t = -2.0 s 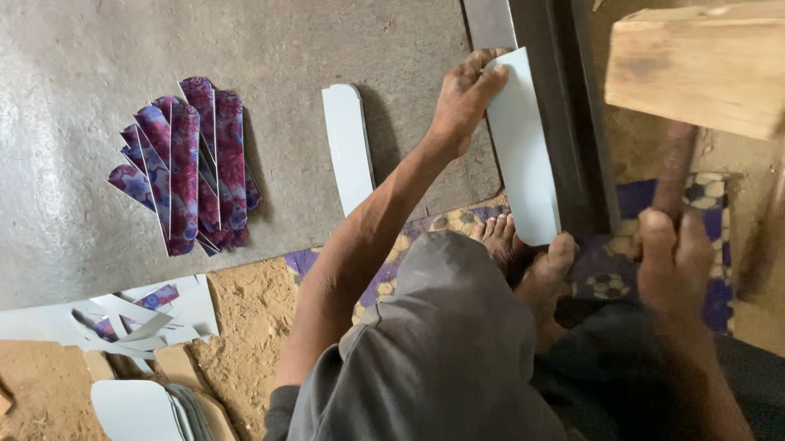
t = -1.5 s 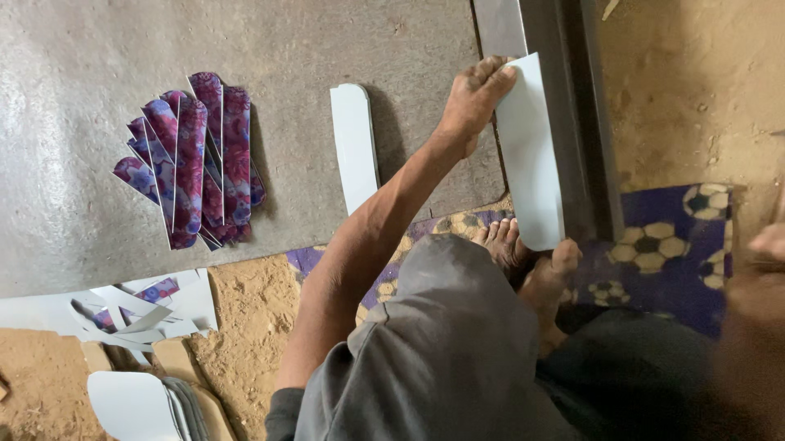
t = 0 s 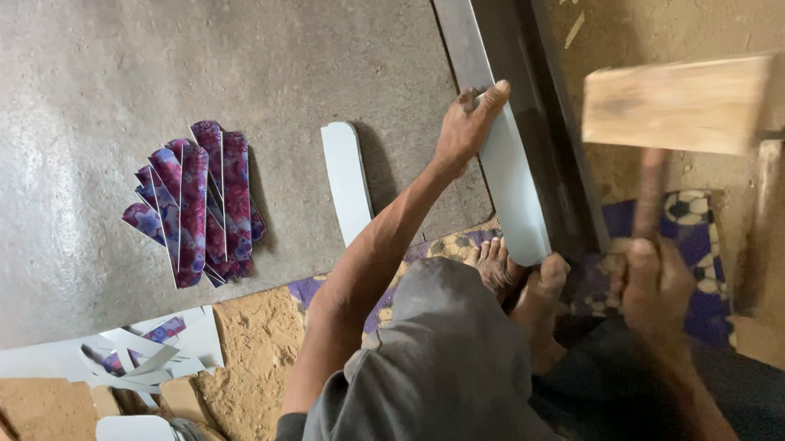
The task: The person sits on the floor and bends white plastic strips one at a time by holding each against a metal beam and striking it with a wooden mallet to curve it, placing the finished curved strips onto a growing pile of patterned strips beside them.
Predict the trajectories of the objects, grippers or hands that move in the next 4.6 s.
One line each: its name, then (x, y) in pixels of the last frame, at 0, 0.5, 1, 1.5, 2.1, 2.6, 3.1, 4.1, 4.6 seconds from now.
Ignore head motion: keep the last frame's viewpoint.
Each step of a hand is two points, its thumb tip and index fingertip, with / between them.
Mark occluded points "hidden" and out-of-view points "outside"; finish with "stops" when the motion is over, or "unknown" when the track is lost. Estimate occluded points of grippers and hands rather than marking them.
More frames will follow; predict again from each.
wooden mallet: (669, 129) (738, 95) (703, 248) (727, 234) (760, 215) (745, 197) (710, 149) (556, 146) (563, 150)
white-backed strip with large pale flower print: (513, 178) (514, 180) (511, 178) (512, 177) (516, 174) (518, 177) (520, 179) (465, 108) (471, 109)
left hand: (500, 91)/(490, 98) (499, 90)/(484, 93) (499, 87)/(469, 91) (492, 107)/(487, 98) (496, 105)/(485, 101) (499, 107)/(497, 115) (501, 108)/(496, 107) (487, 187)/(457, 122) (493, 187)/(463, 122)
right hand: (645, 244)/(628, 264) (720, 267)/(671, 278) (683, 309)/(662, 326) outside/(727, 262) (746, 264)/(697, 267) (713, 225)/(667, 221) (678, 184)/(635, 206) (603, 255)/(588, 261) (627, 254)/(602, 258)

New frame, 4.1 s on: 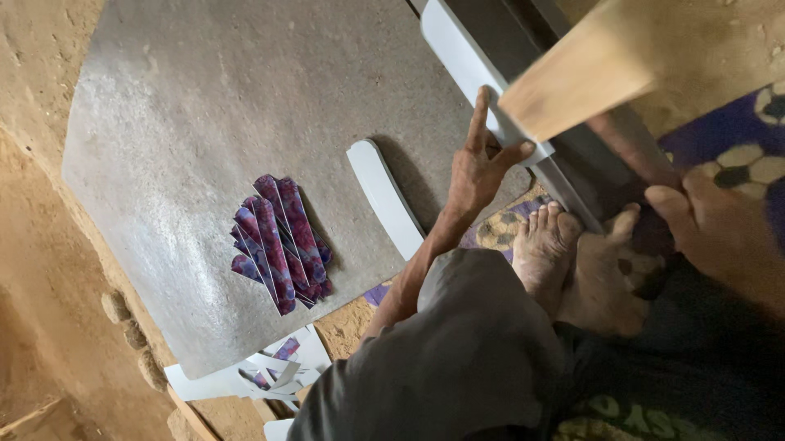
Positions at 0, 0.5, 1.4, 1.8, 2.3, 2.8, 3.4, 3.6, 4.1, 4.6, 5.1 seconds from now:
wooden mallet: (586, 86) (596, 88) (613, 92) outside (578, 26) outside (612, 92) (603, 102) stops
white-backed strip with large pale flower print: (481, 80) (488, 78) (488, 78) (503, 92) (522, 100) (524, 99) (501, 77) (519, 80) (513, 82) (449, 67) (454, 89)
left hand: (529, 152)/(479, 96) (536, 150)/(486, 93) (539, 148)/(487, 95) (549, 157)/(502, 104) (567, 170)/(523, 116) (573, 163)/(523, 106) (512, 98)/(490, 59) (507, 97)/(516, 95) (492, 110)/(526, 112) (440, 66)/(473, 82) (443, 85)/(474, 107)
right hand: (694, 186)/(682, 197) (730, 177)/(700, 188) (739, 174)/(705, 200) (783, 172)/(738, 193) (742, 85)/(709, 122) (769, 25)/(712, 65) (683, 185)/(702, 180) (673, 169)/(662, 150) (567, 170)/(549, 157) (504, 147)/(504, 154) (502, 161)/(506, 171)

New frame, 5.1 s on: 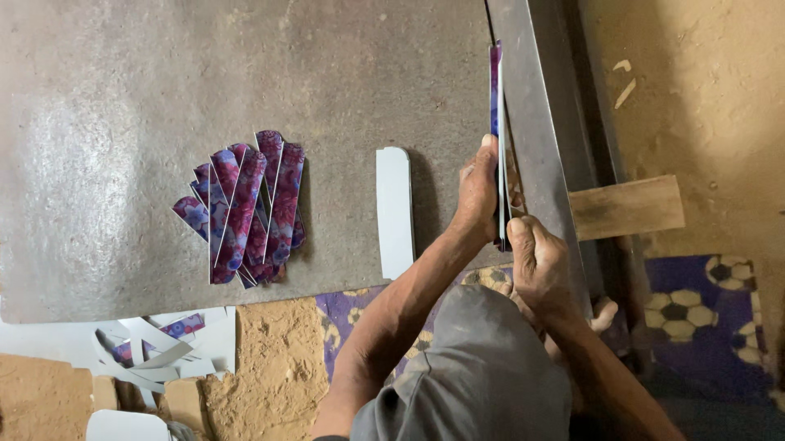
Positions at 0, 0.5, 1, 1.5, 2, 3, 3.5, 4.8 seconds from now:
white-backed strip with large pale flower print: (499, 145) (517, 146) (472, 170) (499, 189) (479, 192) (480, 188) (476, 171) (489, 167)
white-backed strip with purple floral print: hidden (509, 140) (470, 181) stops
left hand: (487, 137)/(505, 168) (533, 219)/(505, 159) (465, 203)/(466, 200) (508, 223)/(505, 214) (474, 188)/(485, 199) (488, 177)/(507, 183) (468, 164)/(483, 172) (477, 167)/(485, 186)
right hand: (517, 223)/(510, 233) (533, 232)/(530, 212) (515, 236)/(532, 213) (519, 237)/(516, 225) (503, 265)/(493, 244) (517, 252)/(508, 266) (511, 263)/(504, 248) (505, 264)/(503, 249)

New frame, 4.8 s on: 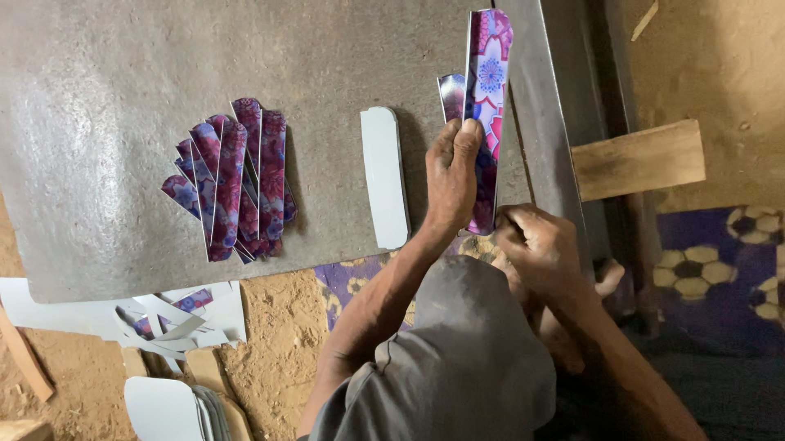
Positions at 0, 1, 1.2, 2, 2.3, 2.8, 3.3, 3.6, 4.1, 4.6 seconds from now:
white-backed strip with large pale flower print: (487, 123) (617, 119) (630, 113) (612, 114) (612, 116) (614, 119) (561, 100) (551, 96) (527, 148) (581, 129)
white-backed strip with purple and blue floral print: hidden hidden hidden hidden hidden hidden hidden hidden (516, 135) (479, 152)
left hand: (473, 124)/(482, 144) (516, 92)/(571, 102) (600, 145)/(589, 85) (634, 160)/(577, 79) (633, 161)/(582, 77) (635, 163)/(586, 78) (581, 145)/(537, 89) (569, 121)/(524, 95) (546, 184)/(522, 148) (475, 138)/(484, 157)
right hand: (506, 227)/(504, 211) (585, 244)/(573, 230) (593, 229)/(605, 224) (585, 230)/(597, 224) (588, 233)/(598, 229) (584, 233)/(599, 229) (555, 169)/(582, 148) (550, 167)/(571, 140) (534, 217)/(552, 174) (591, 178)/(596, 166)

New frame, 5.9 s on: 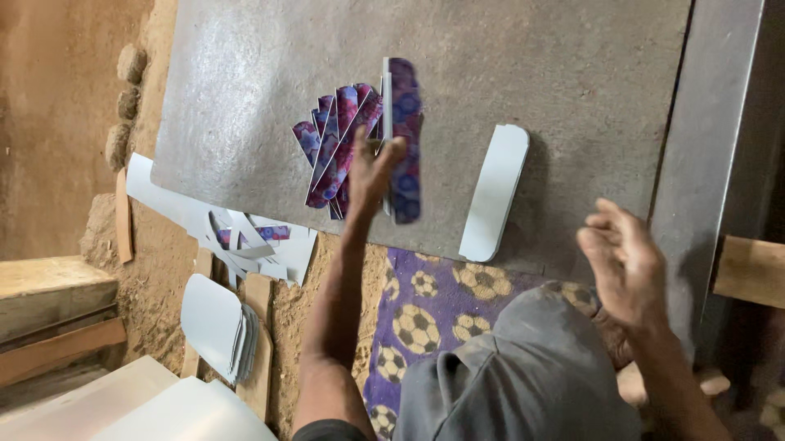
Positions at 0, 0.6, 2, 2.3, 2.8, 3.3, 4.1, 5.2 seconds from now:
wooden mallet: (751, 272) (751, 272) (751, 272) (751, 272) (751, 272) (755, 196) outside outside
white-backed strip with large pale flower print: (400, 141) (361, 111) stops
bunch of flat white strips: hidden (485, 188) outside (730, 173) (648, 178) (635, 146) (664, 133) (662, 130)
left hand: (397, 140)/(377, 131) (495, 215)/(460, 177) outside/(784, 312) (742, 151)/outside (629, 259)/(628, 246) (640, 202)/(616, 182) (658, 200)/(645, 184) (653, 198)/(641, 186)
right hand: (586, 235)/(602, 203) (704, 413)/(755, 414) (750, 276)/(783, 255) (706, 288)/(711, 274) (654, 270)/(658, 263) (696, 326)/(746, 300) outside outside/(762, 381)

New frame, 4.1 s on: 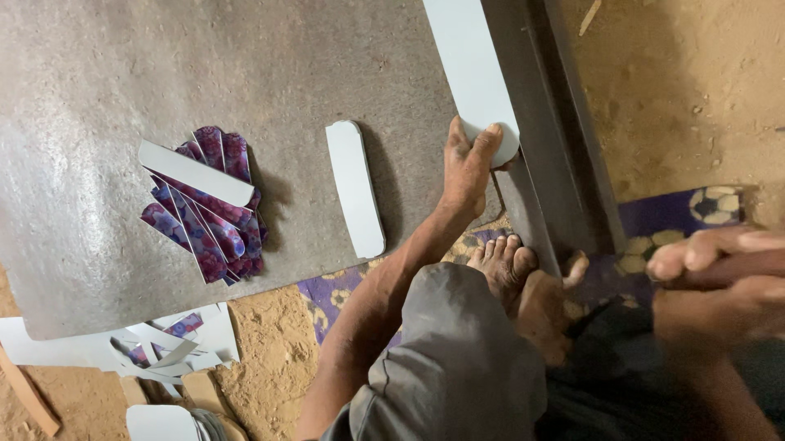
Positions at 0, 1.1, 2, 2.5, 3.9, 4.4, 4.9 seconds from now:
wooden mallet: (748, 267) (751, 179) (611, 142) (635, 119) (772, 288) (670, 109) (755, 158)
bunch of flat white strips: (472, 67) (473, 65) (513, 180) (524, 181) (514, 185) (516, 183) (520, 182)
left hand: (496, 127)/(484, 116) (494, 126)/(485, 118) (533, 241)/(532, 245) (513, 116)/(513, 110) (499, 120)/(498, 109) stops
right hand: (753, 252)/(705, 233) (679, 215)/(642, 231) (631, 249)/(646, 269) (652, 234)/(636, 252) (712, 280)/(686, 270) (648, 227)/(634, 254) (697, 187)/(657, 210)

